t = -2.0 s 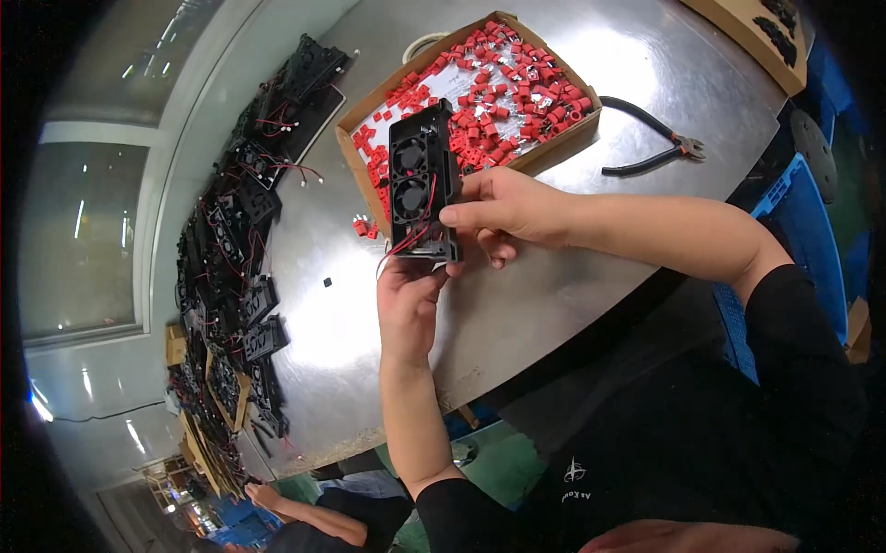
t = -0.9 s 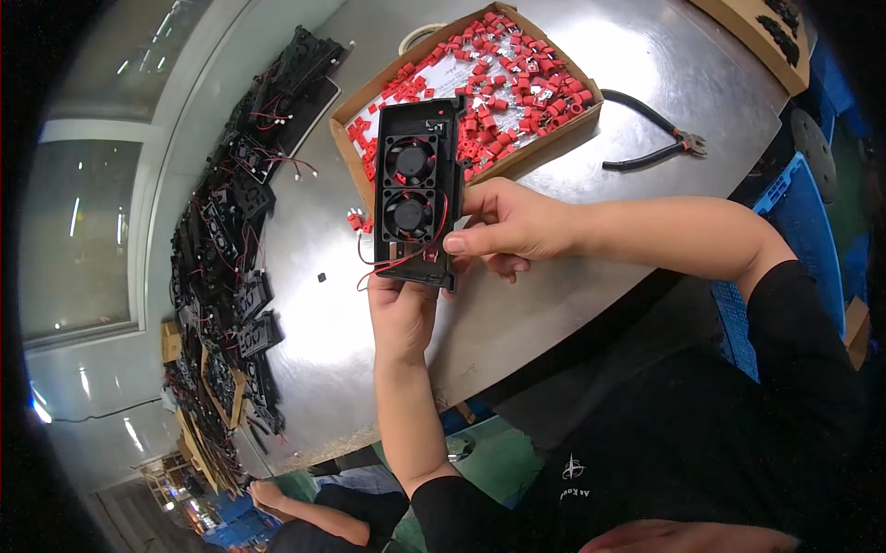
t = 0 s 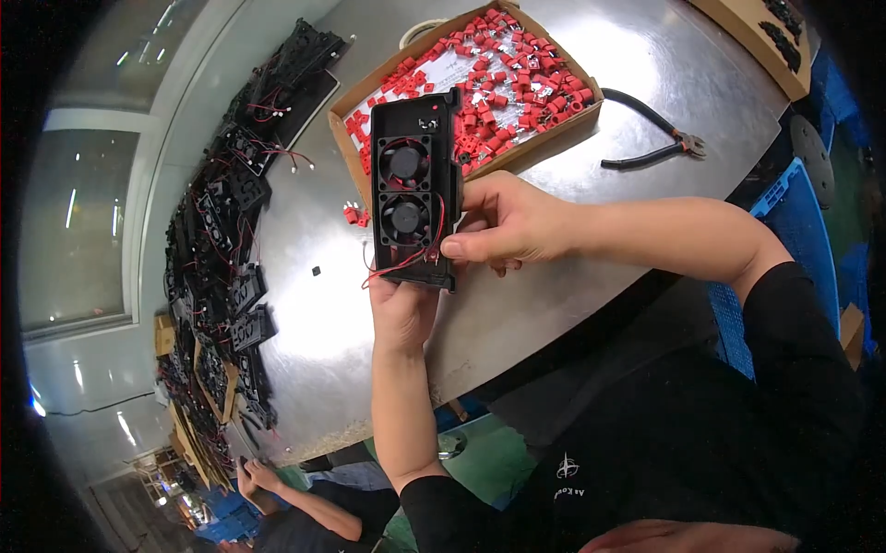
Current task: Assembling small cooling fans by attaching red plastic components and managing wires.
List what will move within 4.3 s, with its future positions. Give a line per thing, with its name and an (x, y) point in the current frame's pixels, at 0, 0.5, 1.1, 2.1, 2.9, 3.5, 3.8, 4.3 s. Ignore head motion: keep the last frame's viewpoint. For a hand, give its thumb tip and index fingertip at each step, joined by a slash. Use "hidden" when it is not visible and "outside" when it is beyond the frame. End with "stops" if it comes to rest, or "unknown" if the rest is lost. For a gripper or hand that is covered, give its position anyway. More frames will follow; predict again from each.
black dual-fan housing with wires: (414, 191) (418, 185) (413, 185) (495, 230) (463, 264) (462, 203) (458, 221) (471, 233)
left hand: (418, 260)/(409, 219) (402, 270)/(400, 210) (403, 248)/(411, 213) (487, 282)/(469, 247) (459, 257)/(453, 234) (416, 248)/(422, 220) (424, 246)/(427, 217) (440, 241)/(443, 223)
right hand: (446, 254)/(430, 244) (445, 246)/(432, 237) (451, 163)/(460, 165) (472, 266)/(475, 249) (487, 269)/(447, 262) (486, 137)/(431, 83) (484, 253)/(422, 207) (492, 255)/(446, 204)

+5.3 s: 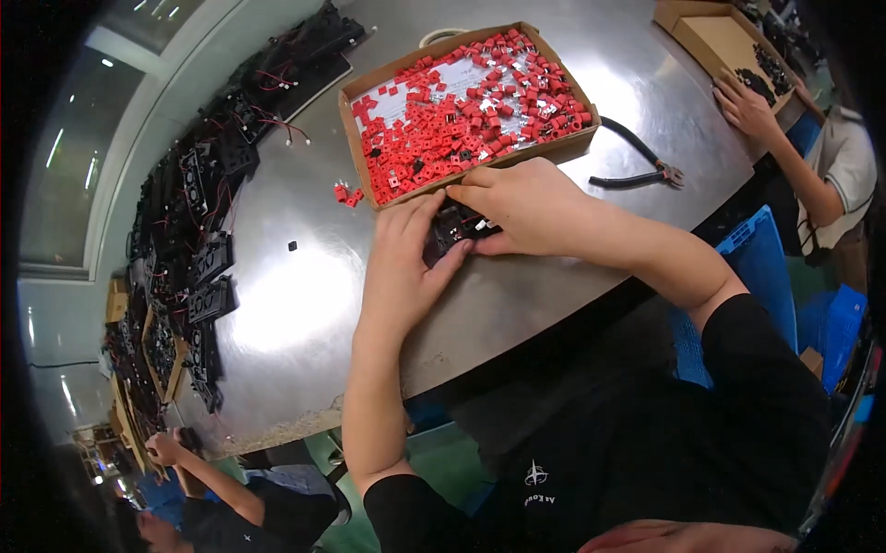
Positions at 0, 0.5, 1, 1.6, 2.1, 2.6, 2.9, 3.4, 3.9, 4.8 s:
black dual-fan housing with wires: (468, 224) (491, 208) (489, 215) (517, 263) (515, 250) (508, 246) (504, 245) (491, 253) (476, 258) (478, 251)
left hand: (455, 238)/(436, 194) (465, 241)/(444, 190) (466, 244)/(448, 189) (517, 280)/(468, 202) (524, 285)/(490, 203) (503, 279)/(509, 217) (495, 257)/(498, 219) (501, 276)/(480, 210) (498, 281)/(459, 213) (504, 276)/(460, 223)
right hand: (485, 244)/(463, 194) (548, 348)/(525, 338) (500, 187)/(491, 161) (509, 242)/(537, 258) (511, 227)/(533, 264) (541, 256)/(513, 207) (535, 257)/(503, 210) (526, 266)/(500, 218) (464, 163)/(441, 175) (448, 153)/(444, 145)

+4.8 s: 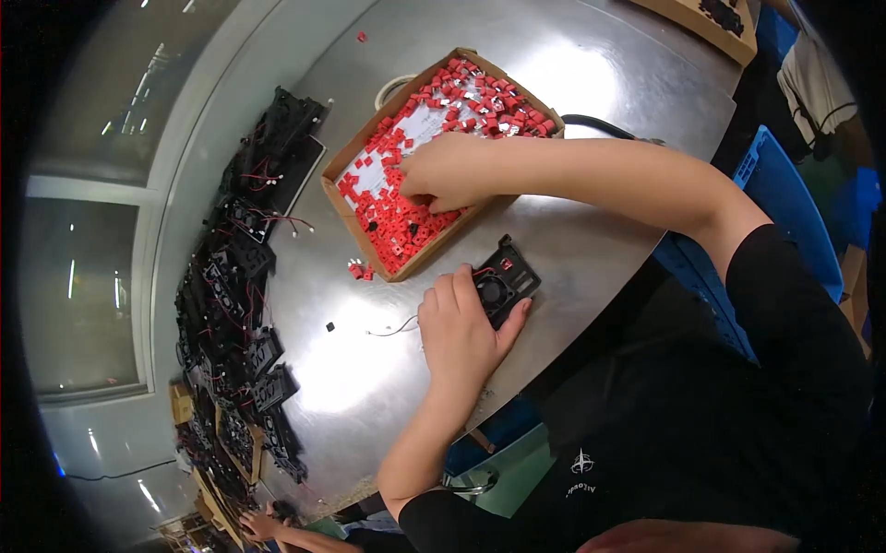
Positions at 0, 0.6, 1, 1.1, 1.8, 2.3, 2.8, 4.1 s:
black dual-fan housing with wires: (491, 288) (485, 285) (450, 285) (452, 283) (451, 281) (451, 282) (480, 298) (476, 296)
left hand: (523, 302)/(466, 268) (514, 298)/(456, 266) (479, 292)/(418, 267) (480, 294)/(417, 267) (480, 291)/(419, 266) (481, 292)/(419, 266) (510, 307)/(449, 271) (508, 305)/(448, 272)
right hand: (436, 202)/(431, 195) (427, 211)/(422, 200) (497, 247)/(492, 236) (498, 243)/(496, 230) (504, 244)/(492, 242) (510, 249)/(501, 245) (505, 268)/(496, 261) (518, 268)/(491, 261)

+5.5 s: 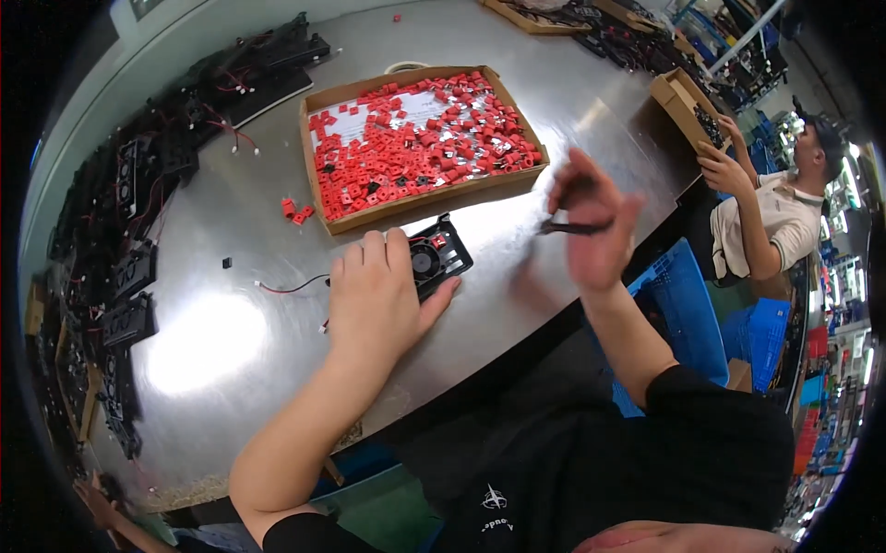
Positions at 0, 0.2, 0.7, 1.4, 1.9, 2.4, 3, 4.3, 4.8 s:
black dual-fan housing with wires: (421, 263) (424, 260) (427, 264) (436, 270) stops
black-handled cutting pliers: (574, 214) (519, 194) (455, 190) (471, 219) (530, 218) (519, 204) (515, 196) (507, 205) (513, 252)
small red square plastic cap: (438, 241) (440, 239) (441, 239) (454, 251) (463, 259) (461, 259) (462, 258) (455, 251) (449, 252)
left hand: (447, 281)/(398, 240) (446, 280)/(398, 239) (451, 282)/(401, 249) (456, 292)/(411, 253) (450, 307)/(422, 245) (441, 307)/(423, 236) (439, 304)/(422, 242) (446, 301)/(412, 246) (444, 300)/(412, 248)
right hand: (653, 202)/(560, 158) (662, 166)/(484, 136) (520, 119)/(411, 134) (547, 162)/(434, 196) (613, 155)/(541, 225) (593, 124)/(538, 206) (568, 114)/(537, 206) (662, 180)/(483, 160) (635, 272)/(490, 241)

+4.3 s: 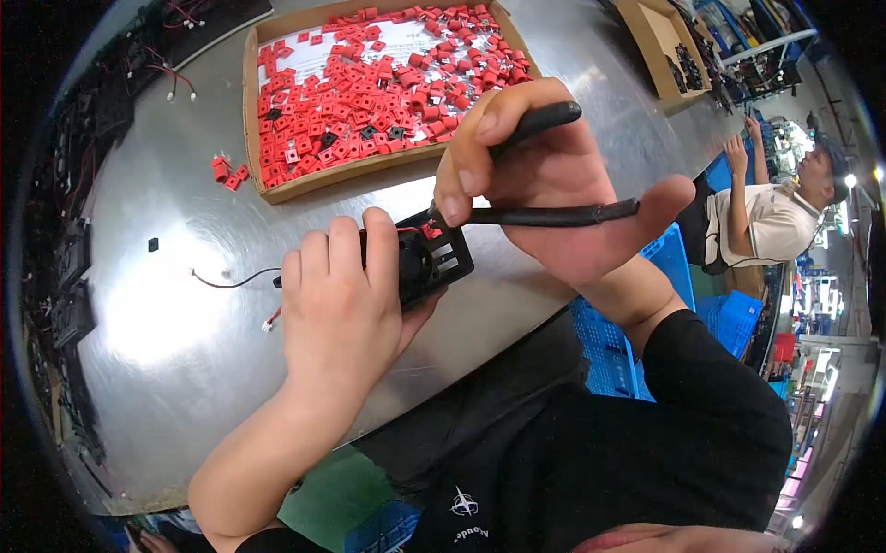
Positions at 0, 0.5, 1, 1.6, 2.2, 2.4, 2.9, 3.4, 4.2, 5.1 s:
black-handled cutting pliers: (512, 187) (514, 258) (538, 216) (513, 162) (541, 234) (568, 246) (532, 240) (526, 246) (458, 225) (523, 224)
right hand: (731, 205)/(498, 124) (687, 330)/(493, 255) (744, 277)/(494, 166) (660, 106)/(545, 120) (697, 276)/(595, 187) (728, 294)/(622, 187) (709, 280)/(541, 173) (726, 279)/(544, 177) (681, 173)/(385, 179) (729, 230)/(539, 160)

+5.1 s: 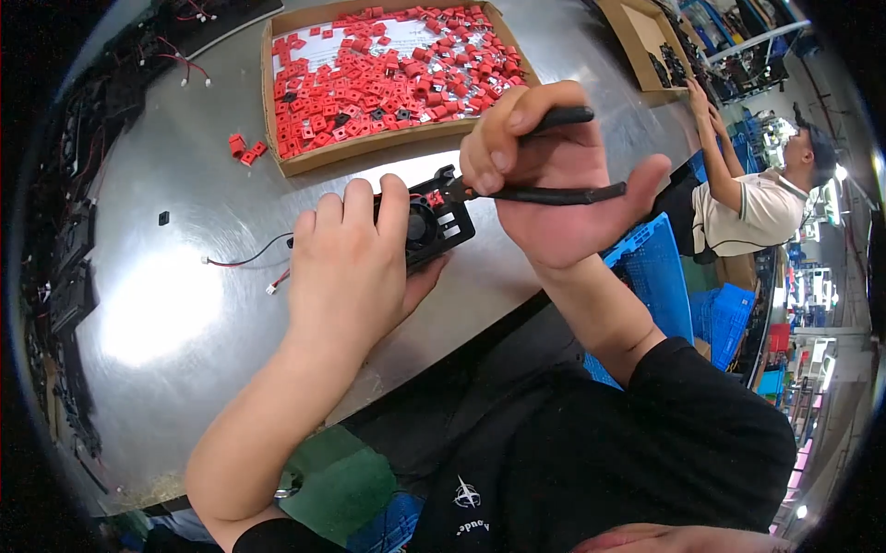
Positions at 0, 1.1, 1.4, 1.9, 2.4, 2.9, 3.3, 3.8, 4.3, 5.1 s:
black dual-fan housing with wires: (418, 224) (418, 228) (417, 227) (417, 226) (446, 225) (430, 230) (418, 233) (414, 229) (401, 217) (403, 212)
black-handled cutting pliers: (521, 173) (509, 160) (512, 153) (502, 156) (450, 169) (499, 158) (540, 135) (529, 185) (509, 196) (509, 184)
small red square plastic cap: (435, 199) (433, 201) (434, 200) (432, 199) (433, 201) (434, 204) (435, 205) (427, 199) (414, 187) (416, 184)
left hand: (421, 260)/(390, 190) (417, 266)/(389, 191) (416, 266)/(391, 190) (413, 266)/(390, 188) (402, 227)/(409, 159) (447, 229)/(432, 172) (420, 269)/(399, 191) (414, 263)/(383, 186) (407, 251)/(371, 176) (410, 256)/(372, 178)
right hand: (701, 174)/(532, 116) (696, 133)/(480, 110) (690, 114)/(487, 99) (688, 124)/(476, 104) (481, 55)/(393, 237) (559, 39)/(455, 257) (707, 165)/(522, 111) (690, 255)/(505, 143) (659, 263)/(511, 169) (677, 243)/(510, 146)

